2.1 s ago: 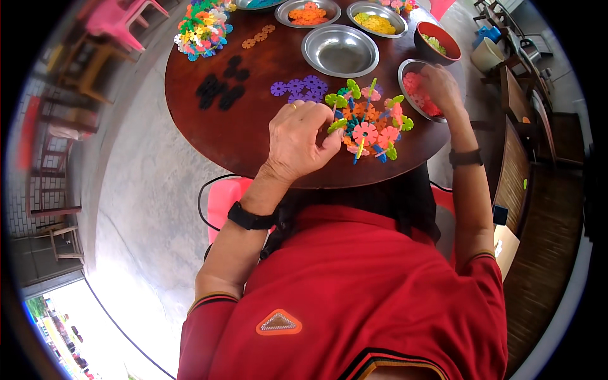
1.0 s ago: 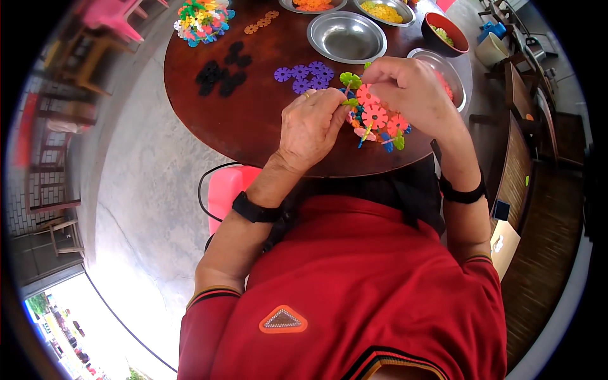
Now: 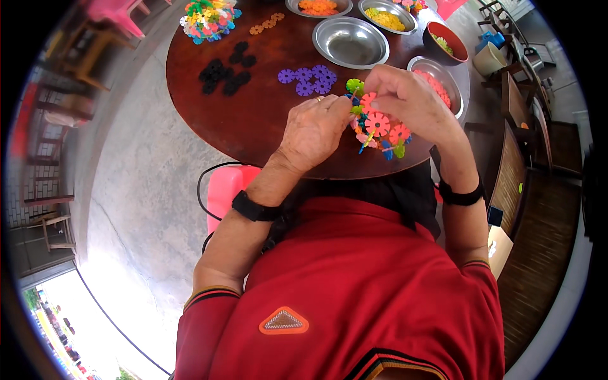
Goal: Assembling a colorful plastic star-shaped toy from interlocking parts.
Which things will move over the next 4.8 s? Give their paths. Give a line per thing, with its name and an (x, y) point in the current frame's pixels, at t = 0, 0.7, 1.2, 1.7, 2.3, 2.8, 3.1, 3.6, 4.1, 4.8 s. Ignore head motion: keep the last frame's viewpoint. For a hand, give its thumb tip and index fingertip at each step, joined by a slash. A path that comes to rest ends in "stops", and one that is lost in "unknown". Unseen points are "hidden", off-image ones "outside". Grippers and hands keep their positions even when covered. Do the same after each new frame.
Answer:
colorful star-shaped disc assembly: (378, 119) (364, 113) (372, 100) (376, 103) (374, 104) (376, 107) (374, 107) (373, 106) (371, 106) (374, 110)
pink flower-shaped disc: hidden hidden hidden hidden hidden hidden hidden (398, 73) (360, 91) (362, 97)
left hand: (350, 117)/(342, 114) (332, 107)/(325, 110) (338, 120)/(329, 116) (337, 104)/(332, 100) (339, 115)/(339, 115) (330, 107)/(327, 107) (327, 101)/(325, 103) (335, 108)/(329, 105) (339, 107)/(331, 103) (344, 108)/(339, 105)
right hand: (373, 102)/(373, 93) (353, 90)/(354, 77) (351, 103)/(351, 88) (422, 111)/(422, 103) (415, 109)/(409, 90) (429, 88)/(426, 72) (432, 88)/(429, 78) (406, 72)/(401, 64) (366, 85)/(369, 80) (366, 93)/(369, 88)

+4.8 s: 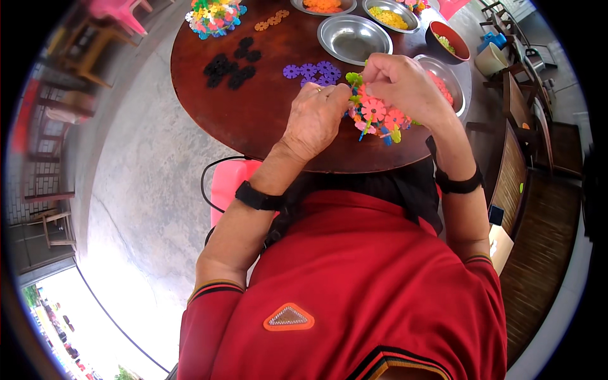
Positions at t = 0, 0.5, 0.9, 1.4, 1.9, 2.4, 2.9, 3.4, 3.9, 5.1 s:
colorful star-shaped disc assembly: (378, 106) (376, 112) (381, 107) (380, 107) (367, 91) (370, 91) (367, 93) (365, 89) (366, 87) (363, 95)
pink flower-shaped disc: hidden hidden hidden hidden hidden hidden (373, 82) (362, 83) (360, 77) (359, 84)
left hand: (348, 104)/(343, 101) (351, 111)/(349, 108) (332, 94)/(328, 84) (346, 97)/(348, 87) (333, 93)/(331, 84) (347, 98)/(343, 87) (341, 96)/(338, 86) (343, 95)/(340, 86) (341, 94)/(338, 85) (342, 98)/(344, 87)
right hand: (370, 90)/(373, 84) (369, 96)/(373, 91) (453, 72)/(452, 63) (433, 89)/(433, 80) (434, 91)/(433, 82) (445, 90)/(447, 82) (385, 80)/(382, 73) (371, 78)/(372, 72) (367, 77)/(372, 67) (363, 83)/(365, 73)

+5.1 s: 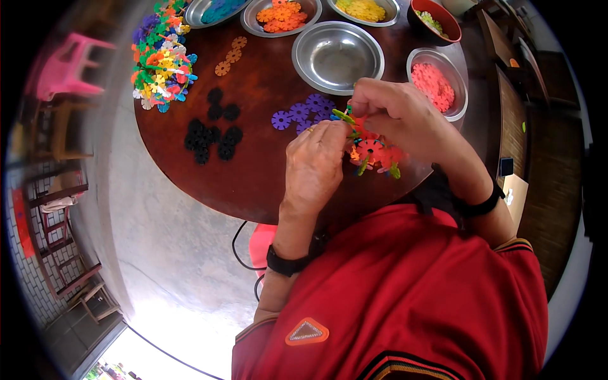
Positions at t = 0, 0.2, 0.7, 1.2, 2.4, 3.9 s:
colorful star-shaped disc assembly: (370, 141) (371, 139) (363, 120) stops
pink flower-shaped disc: (362, 126) (361, 124) (350, 119) (350, 140) hidden hidden
left hand: (345, 139)/(345, 129) (345, 134)/(345, 127) (331, 127)/(326, 122) (327, 129)/(327, 110) (342, 160)/(331, 150) (340, 134)/(332, 133)
right hand: (366, 123)/(365, 111) (367, 120)/(366, 107) (372, 151)/(373, 133) (381, 152)/(377, 143) (432, 78)/(429, 65) (363, 112)/(367, 104)

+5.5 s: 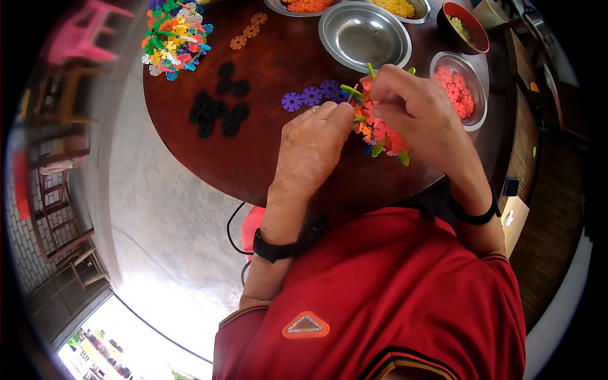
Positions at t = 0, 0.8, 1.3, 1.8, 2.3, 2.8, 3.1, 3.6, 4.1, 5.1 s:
left hand: (352, 125)/(344, 119) (337, 125)/(331, 109) (332, 127)/(323, 118) (332, 127)/(326, 114) (337, 128)/(331, 119) (351, 124)/(340, 116) (350, 125)/(341, 115) (354, 127)/(350, 118) (340, 132)/(335, 121) (362, 131)/(356, 132)
right hand: (382, 103)/(385, 96) (362, 140)/(358, 124) (447, 69)/(452, 63) (447, 79)/(447, 67) (449, 83)/(451, 71) (388, 107)/(387, 100) (379, 109)/(384, 105) (381, 107)/(388, 101) (378, 107)/(384, 103) (389, 119)/(397, 112)

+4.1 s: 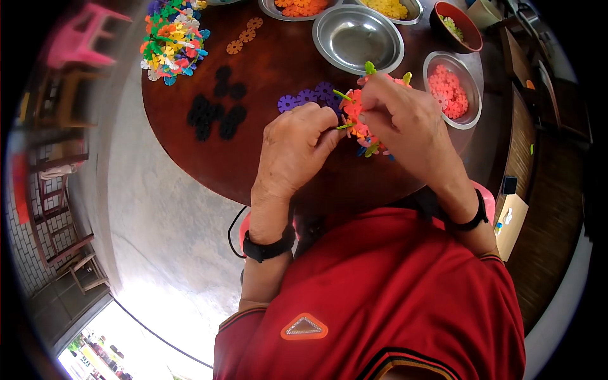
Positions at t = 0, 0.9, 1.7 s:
colorful star-shaped disc assembly: (372, 112) (384, 121) (376, 122)
pink flower-shaped disc: (359, 122) (373, 122) hidden
left hand: (336, 133)/(331, 123) (357, 132)/(351, 132) (377, 163)/(344, 78)
right hand: (372, 107)/(378, 102) (384, 119)/(391, 112) (429, 145)/(435, 86)

